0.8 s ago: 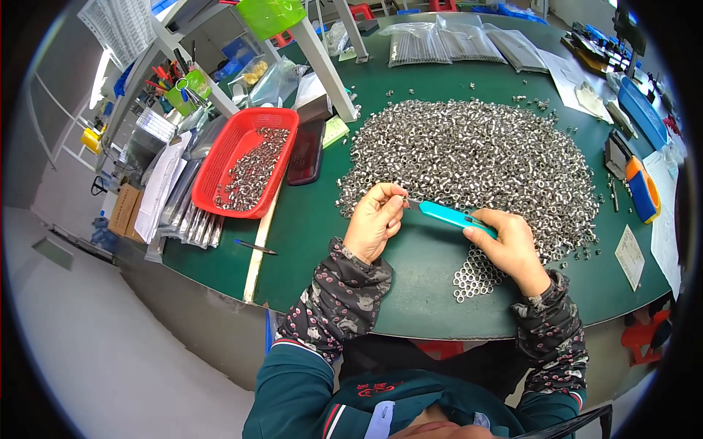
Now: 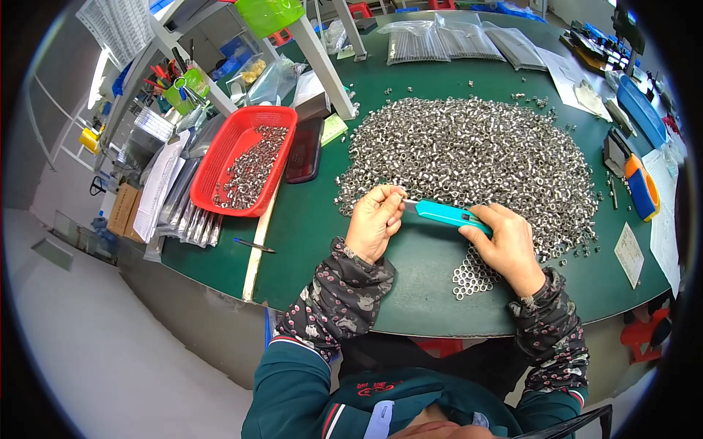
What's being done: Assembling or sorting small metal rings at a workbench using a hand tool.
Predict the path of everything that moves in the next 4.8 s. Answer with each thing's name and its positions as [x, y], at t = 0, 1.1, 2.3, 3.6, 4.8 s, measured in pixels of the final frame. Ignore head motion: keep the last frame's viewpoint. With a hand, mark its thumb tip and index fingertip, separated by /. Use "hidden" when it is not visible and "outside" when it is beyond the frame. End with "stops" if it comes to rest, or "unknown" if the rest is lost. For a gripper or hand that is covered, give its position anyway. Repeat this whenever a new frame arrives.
left hand: [396, 194]/[401, 193] [386, 188]/[398, 195] [390, 191]/[402, 190] [392, 192]/[404, 185] [384, 189]/[395, 180]
right hand: [463, 231]/[473, 214] [475, 238]/[483, 220] [470, 227]/[481, 211] [461, 231]/[465, 229] [455, 234]/[467, 226]

